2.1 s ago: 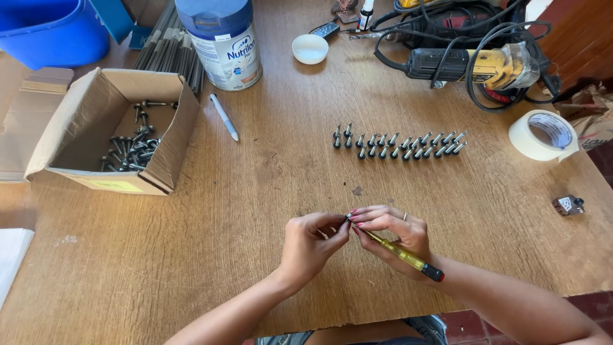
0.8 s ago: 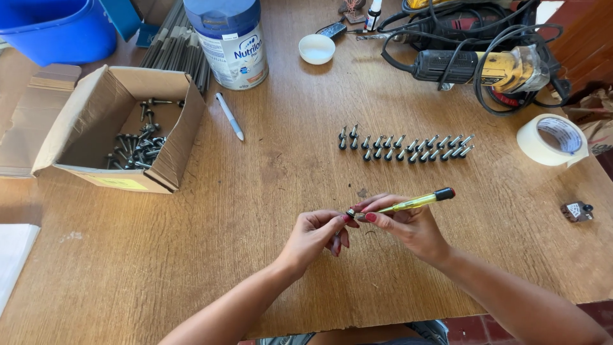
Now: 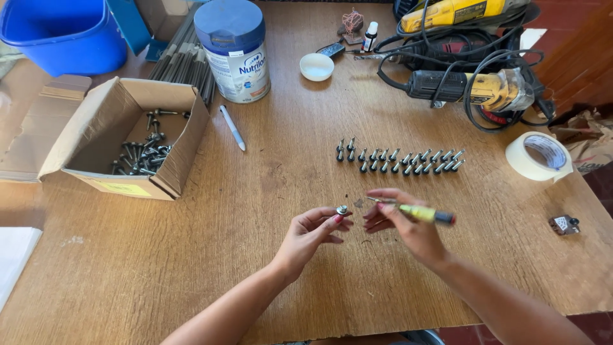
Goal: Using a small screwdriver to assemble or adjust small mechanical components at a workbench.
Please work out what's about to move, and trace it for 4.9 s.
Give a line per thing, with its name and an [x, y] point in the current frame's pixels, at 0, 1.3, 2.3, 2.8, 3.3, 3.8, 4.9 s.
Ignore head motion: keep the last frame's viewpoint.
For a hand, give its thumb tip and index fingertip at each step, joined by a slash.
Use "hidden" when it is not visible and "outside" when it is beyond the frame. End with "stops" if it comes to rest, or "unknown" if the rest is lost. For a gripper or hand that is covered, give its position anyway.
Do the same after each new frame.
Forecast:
yellow screwdriver with black and red cap: [415, 211] [387, 243] [387, 255] [387, 263] [406, 226] [396, 228] [408, 243]
metal bolt with black washer: [342, 212] [261, 159] hidden hidden hidden hidden hidden
metal bolt with black washer: [340, 154] [340, 154] [340, 154] [335, 156] [359, 197] [354, 214] [354, 215]
left hand: [341, 217]/[347, 213] [265, 165]/[264, 161] [336, 167]/[327, 152] [338, 156]/[335, 156] [350, 202]/[352, 196] [356, 219]/[361, 218] [353, 217]/[364, 229]
right hand: [382, 206]/[369, 198] [348, 245]/[348, 247] [347, 250]/[350, 253] [348, 255]/[352, 261] [374, 201]/[360, 198] [363, 210]/[357, 208] [368, 226]/[368, 218]

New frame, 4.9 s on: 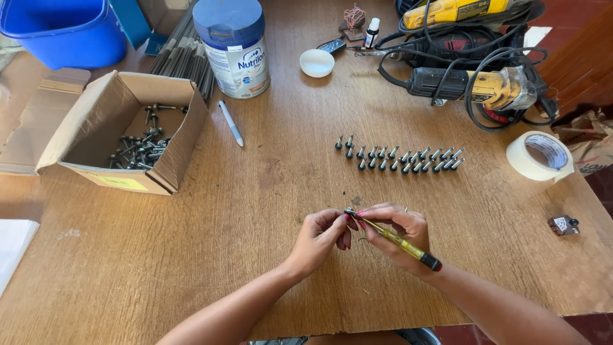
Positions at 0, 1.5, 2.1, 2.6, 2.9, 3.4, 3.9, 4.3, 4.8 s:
left hand: [347, 216]/[357, 228] [349, 218]/[361, 226] [347, 218]/[358, 226] [347, 218]/[358, 224] [347, 217]/[358, 223] [350, 218]/[360, 224] [349, 217]/[358, 222] [349, 219]/[357, 221] [345, 224]/[345, 227]
right hand: [361, 226]/[362, 218] [361, 226]/[366, 227] [360, 224]/[364, 226] [359, 223]/[364, 224] [357, 221]/[362, 222] [356, 219]/[361, 222] [355, 220]/[359, 221] [354, 219]/[358, 222] [349, 220]/[354, 223]

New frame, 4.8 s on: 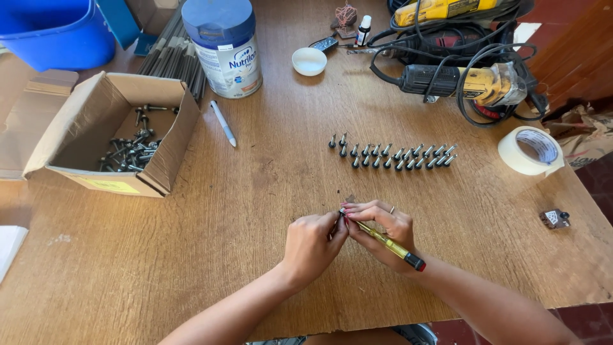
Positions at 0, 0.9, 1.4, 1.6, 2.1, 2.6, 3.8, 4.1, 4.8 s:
yellow screwdriver with black and red cap: [387, 243] [395, 238] [394, 239] [395, 241] [392, 242] [396, 241] [397, 242] [395, 241] [399, 243]
left hand: [340, 221]/[340, 224] [345, 212]/[349, 213] [347, 215]/[349, 212] [348, 215]/[349, 213] [348, 216]/[348, 214] [349, 217]/[351, 216] [347, 218]/[350, 215] [347, 219]/[349, 216] [346, 215]/[355, 219]

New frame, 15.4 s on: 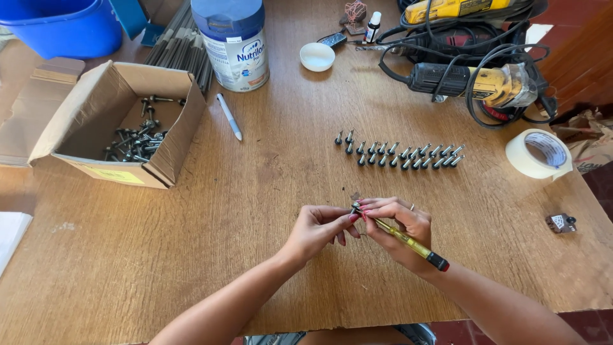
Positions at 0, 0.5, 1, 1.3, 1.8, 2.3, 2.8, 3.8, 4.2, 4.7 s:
left hand: [354, 219]/[358, 211] [356, 223]/[359, 213] [349, 210]/[354, 206] [351, 210]/[355, 207] [355, 216]/[361, 213] [352, 214]/[363, 218] [356, 221]/[355, 216] [356, 213]/[364, 223] [357, 225]/[356, 223] [357, 217]/[363, 224]

